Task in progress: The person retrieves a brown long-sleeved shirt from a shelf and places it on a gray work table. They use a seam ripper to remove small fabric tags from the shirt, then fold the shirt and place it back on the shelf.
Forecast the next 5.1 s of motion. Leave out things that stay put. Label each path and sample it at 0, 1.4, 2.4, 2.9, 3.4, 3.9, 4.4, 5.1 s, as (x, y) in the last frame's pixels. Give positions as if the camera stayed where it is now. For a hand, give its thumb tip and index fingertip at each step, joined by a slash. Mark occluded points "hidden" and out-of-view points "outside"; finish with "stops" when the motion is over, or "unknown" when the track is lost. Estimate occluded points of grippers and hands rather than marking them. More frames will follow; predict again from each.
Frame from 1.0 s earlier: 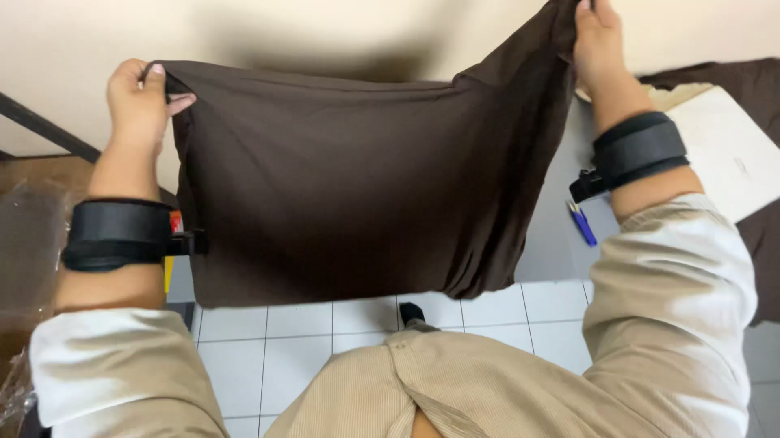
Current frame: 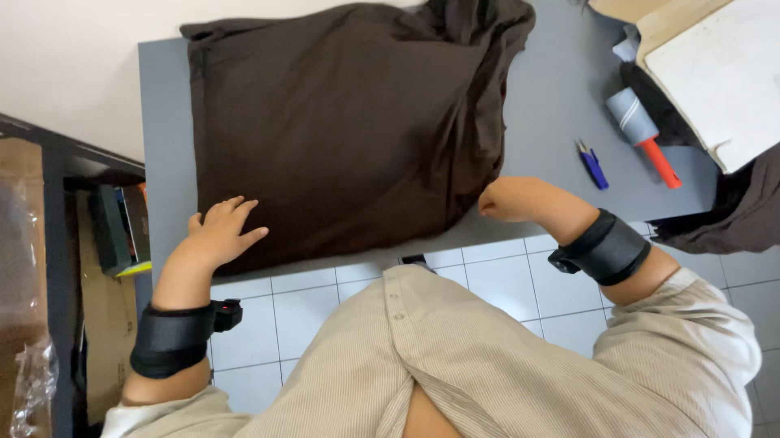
brown long-sleeved shirt: (347, 134) (355, 122) (306, 165) (301, 157) (297, 155) (298, 158) (290, 161) (282, 153)
left hand: (264, 233)/(253, 202) (278, 209)/(255, 196) (420, 234)/(414, 226) (376, 216)/(368, 204) (378, 219)/(365, 198) (370, 217)/(365, 196) (436, 231)/(427, 211) (426, 185)/(422, 186)
right hand: (489, 213)/(486, 213) (491, 200)/(494, 193) (436, 229)/(435, 226) (437, 227)/(432, 226) (419, 219)/(417, 210) (487, 192)/(489, 191) (453, 223)/(461, 215) (439, 206)/(444, 203)

